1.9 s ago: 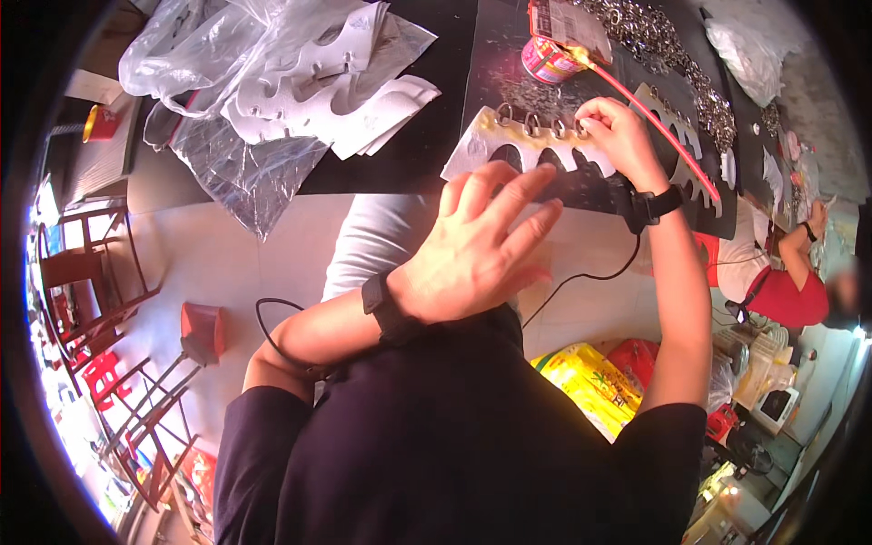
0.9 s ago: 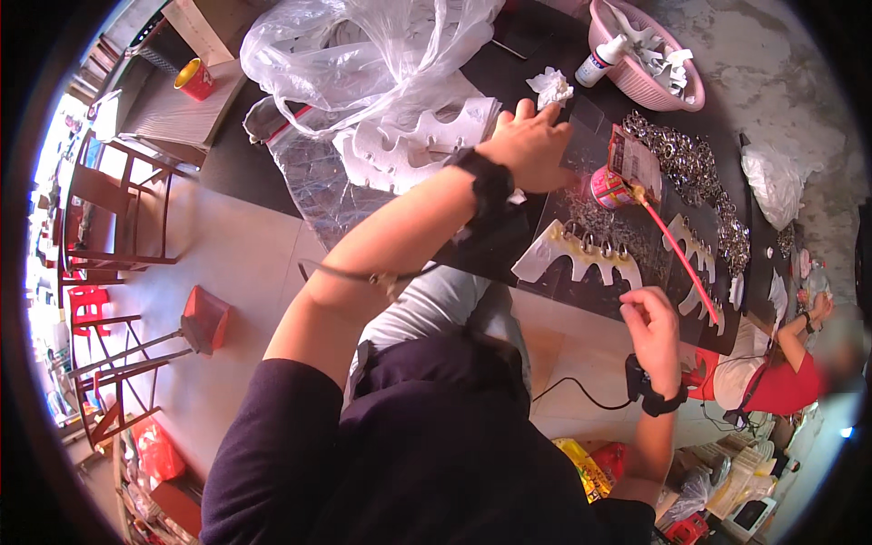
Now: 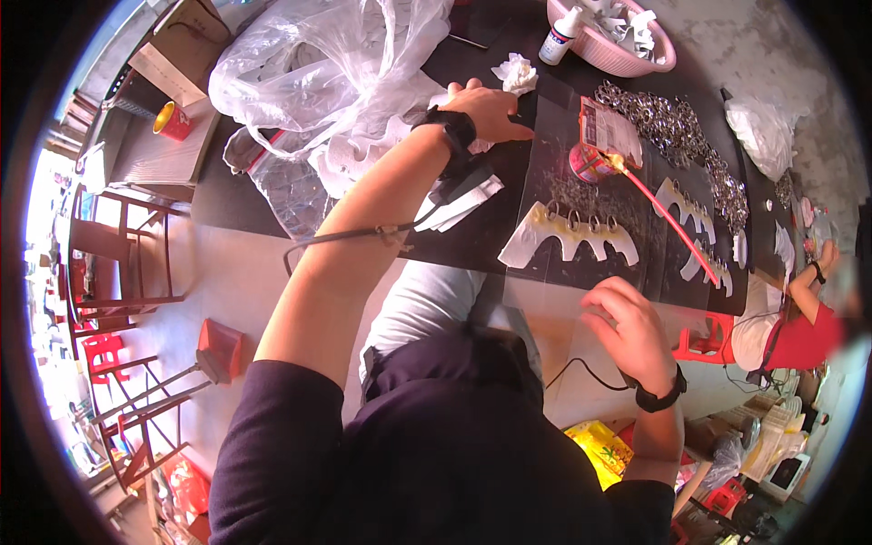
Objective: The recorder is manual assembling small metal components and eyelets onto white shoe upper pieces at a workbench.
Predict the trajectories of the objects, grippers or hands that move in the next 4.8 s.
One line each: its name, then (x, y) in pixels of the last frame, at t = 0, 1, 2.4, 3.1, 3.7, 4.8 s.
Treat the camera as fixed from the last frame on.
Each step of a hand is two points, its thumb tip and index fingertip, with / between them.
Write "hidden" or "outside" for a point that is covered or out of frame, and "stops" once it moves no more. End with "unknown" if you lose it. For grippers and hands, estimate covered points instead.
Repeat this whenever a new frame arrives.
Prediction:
crumpled white tissue: (515, 74) (508, 88) (544, 237) (538, 242) (516, 243) (458, 75)
left hand: (527, 140)/(507, 113) (490, 75)/(491, 72) (499, 262)/(500, 199) (459, 239)/(491, 215) (430, 269)/(424, 229) (486, 267)/(491, 237)
right hand: (588, 318)/(593, 303) (566, 332)/(574, 321) (529, 234)/(533, 224) (525, 237)/(531, 228) (519, 229)/(517, 218) (610, 268)/(613, 254)

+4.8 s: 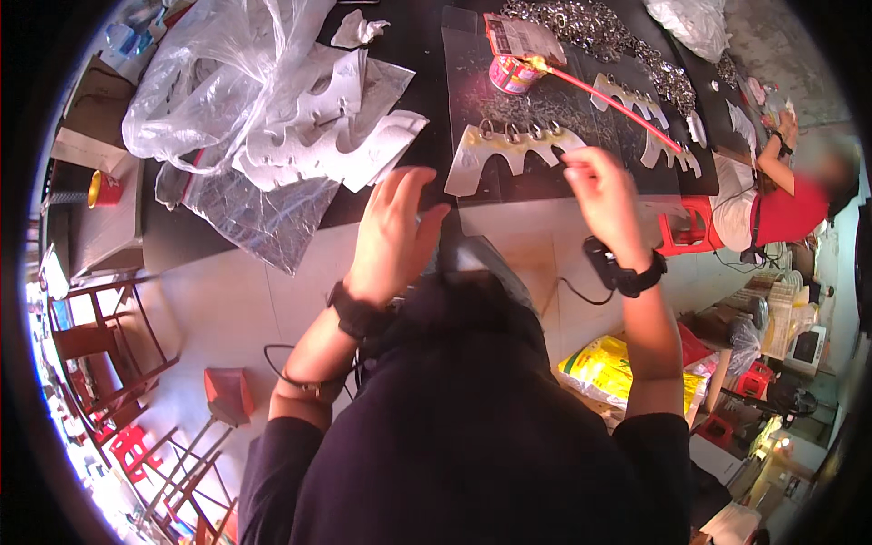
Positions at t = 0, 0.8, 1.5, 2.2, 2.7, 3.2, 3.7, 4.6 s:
white shoe upper piece with metal rings: (515, 149) (526, 159) (381, 141) (418, 19) (419, 35) (396, 37) stops
crumpled white tissue: (358, 29) (358, 29) (358, 29) (358, 29) (359, 46) (360, 69) (363, 101) (494, 184)
left hand: (435, 205)/(430, 173) (463, 160)/(447, 138) (288, 170)/(276, 142) (361, 8)/(354, 0) (371, 31)/outside (325, 31)/(331, 6) (369, 101)/(349, 88) (487, 201)/(466, 168)
right hand: (565, 170)/(564, 156) (587, 158)/(580, 153) (466, 100)/(458, 100) (463, 7)/(462, 6) (461, 24)/(464, 24) (435, 28)/(442, 14) (381, 102)/(375, 77) (512, 150)/(487, 157)

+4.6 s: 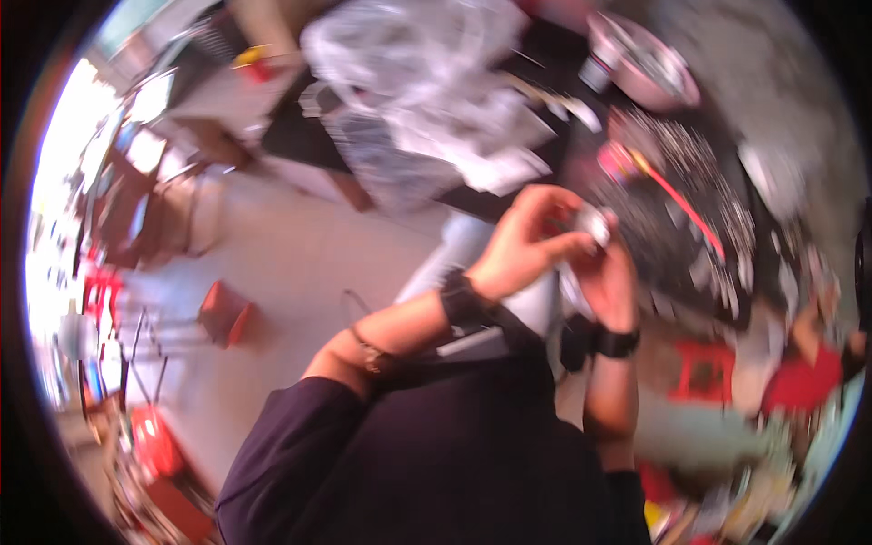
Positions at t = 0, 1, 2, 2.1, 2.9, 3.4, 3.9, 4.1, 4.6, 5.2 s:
crumpled white tissue: (595, 226) (562, 232) (330, 136) (313, 134) hidden hidden (316, 105) stops
white shoe upper piece with metal rings: (702, 228) (702, 228) (702, 228) (702, 228) (702, 228) (696, 241) (692, 240) (694, 239) (637, 279) (570, 240)
left hand: (583, 241)/(577, 212) (575, 238)/(577, 225) (337, 135)/(327, 125) (325, 131)/(312, 123) (293, 105)/(276, 92) (350, 119)/(346, 100) (513, 223)/(523, 217) (556, 286)/(568, 274) (643, 283)/(660, 288) (594, 229)/(598, 180)
right hand: (611, 217)/(591, 216) (571, 257)/(579, 226) (579, 264)/(577, 256) (582, 268)/(580, 260) (672, 288)/(671, 284) (725, 263)/(727, 247) (718, 262)/(719, 250) (726, 263)/(723, 255) (674, 332)/(682, 304) (653, 247)/(646, 219)

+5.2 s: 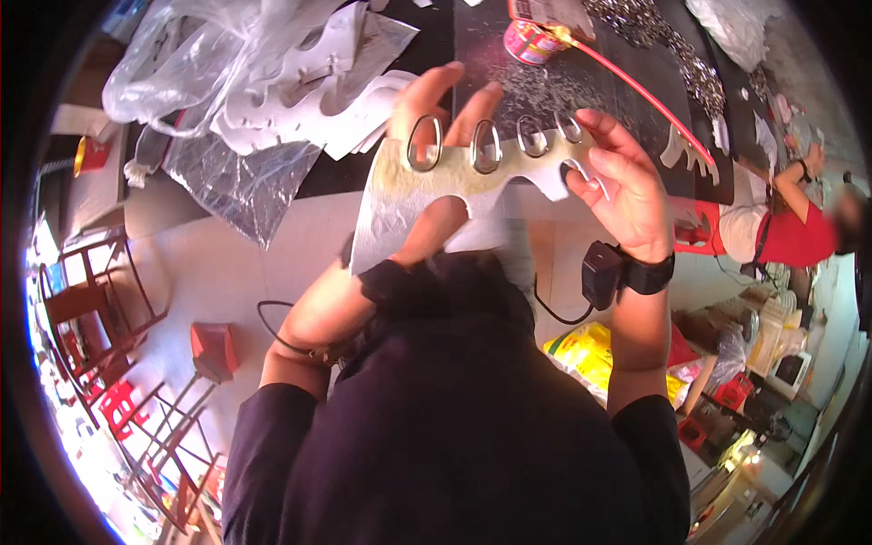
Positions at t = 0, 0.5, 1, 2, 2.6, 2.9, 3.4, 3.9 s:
white shoe upper piece with metal rings: (470, 174) (492, 153) (546, 161) (548, 207) (539, 189) (539, 201) (539, 199) (530, 183)
left hand: (497, 155)/(477, 86) (418, 106)/(437, 85) (559, 138)/(564, 128) (564, 168)/(555, 156) (536, 140)/(535, 125) (545, 162)/(554, 139) (541, 158)/(543, 132) (542, 132)/(525, 104)
right hand: (595, 153)/(574, 110) (570, 145)/(559, 126) (597, 137)/(581, 116) (596, 153)/(583, 136) (575, 143)/(566, 133) (578, 151)/(570, 145) (571, 147)/(563, 139) (582, 148)/(577, 126)

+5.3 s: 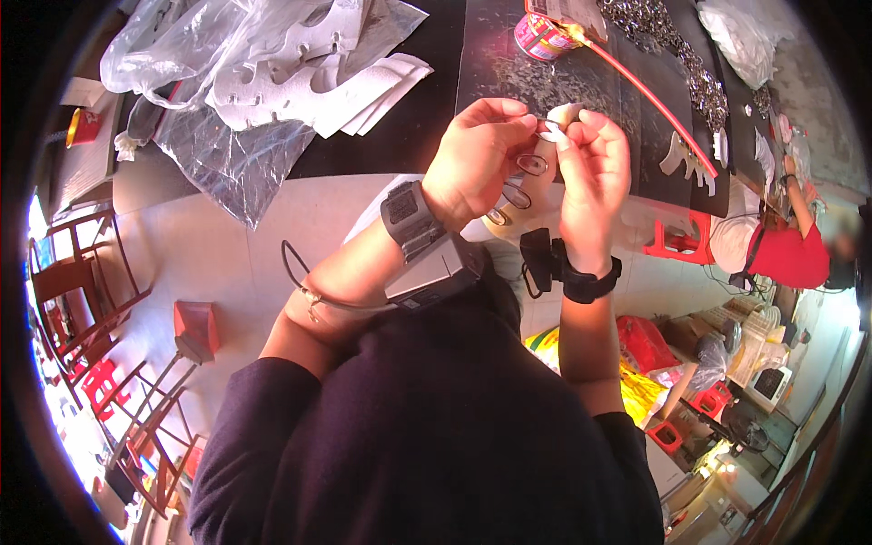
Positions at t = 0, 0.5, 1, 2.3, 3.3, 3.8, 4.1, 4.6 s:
left hand: (527, 117)/(525, 109) (528, 116)/(529, 105) (541, 126)/(543, 112) (538, 133)/(516, 106) (551, 136)/(528, 106) (550, 129)/(538, 110) (569, 146)/(561, 122) (566, 144)/(551, 111)
right hand: (562, 138)/(584, 112) (558, 141)/(579, 112) (565, 140)/(590, 117) (564, 153)/(597, 119) (561, 153)/(587, 115) (579, 156)/(597, 138) (584, 153)/(604, 133) (576, 155)/(600, 125)

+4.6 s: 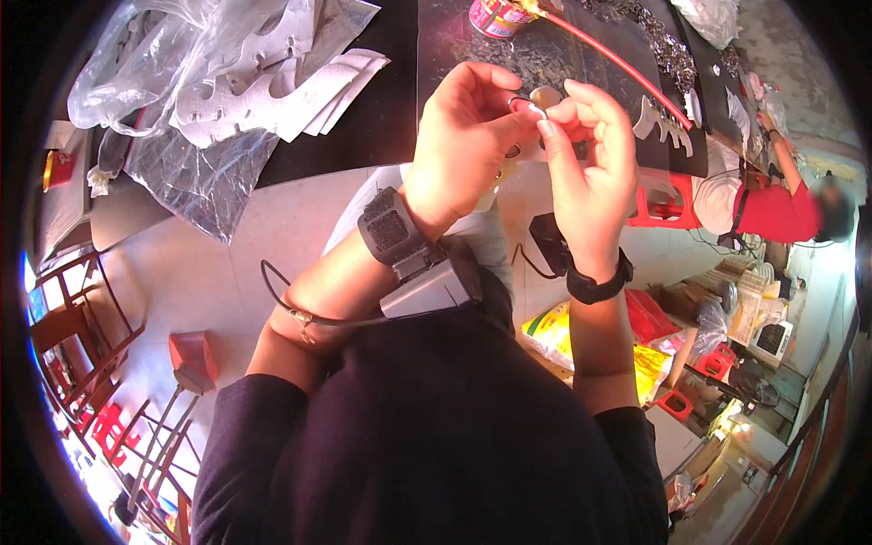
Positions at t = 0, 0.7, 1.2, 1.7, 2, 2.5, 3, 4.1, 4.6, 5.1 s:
white shoe upper piece with metal rings: (520, 153) (528, 146) (549, 99) (563, 108) (561, 125) (545, 153) (542, 182) (556, 199) (557, 133) (542, 142)
left hand: (534, 115)/(516, 84) (534, 114)/(521, 79) (543, 121)/(542, 87) (548, 125)/(549, 79) (546, 133)/(555, 93) (529, 156)/(541, 114) (538, 192)/(546, 140) (588, 142)/(585, 50) (539, 127)/(533, 113) (528, 132)/(535, 123)
right hand: (546, 125)/(567, 90) (552, 126)/(583, 89) (556, 122)/(580, 80) (565, 123)/(584, 80) (566, 132)/(577, 100) (554, 146)/(565, 113) (551, 168)/(573, 140) (636, 161)/(639, 111) (574, 124)/(604, 111) (561, 115)/(575, 106)

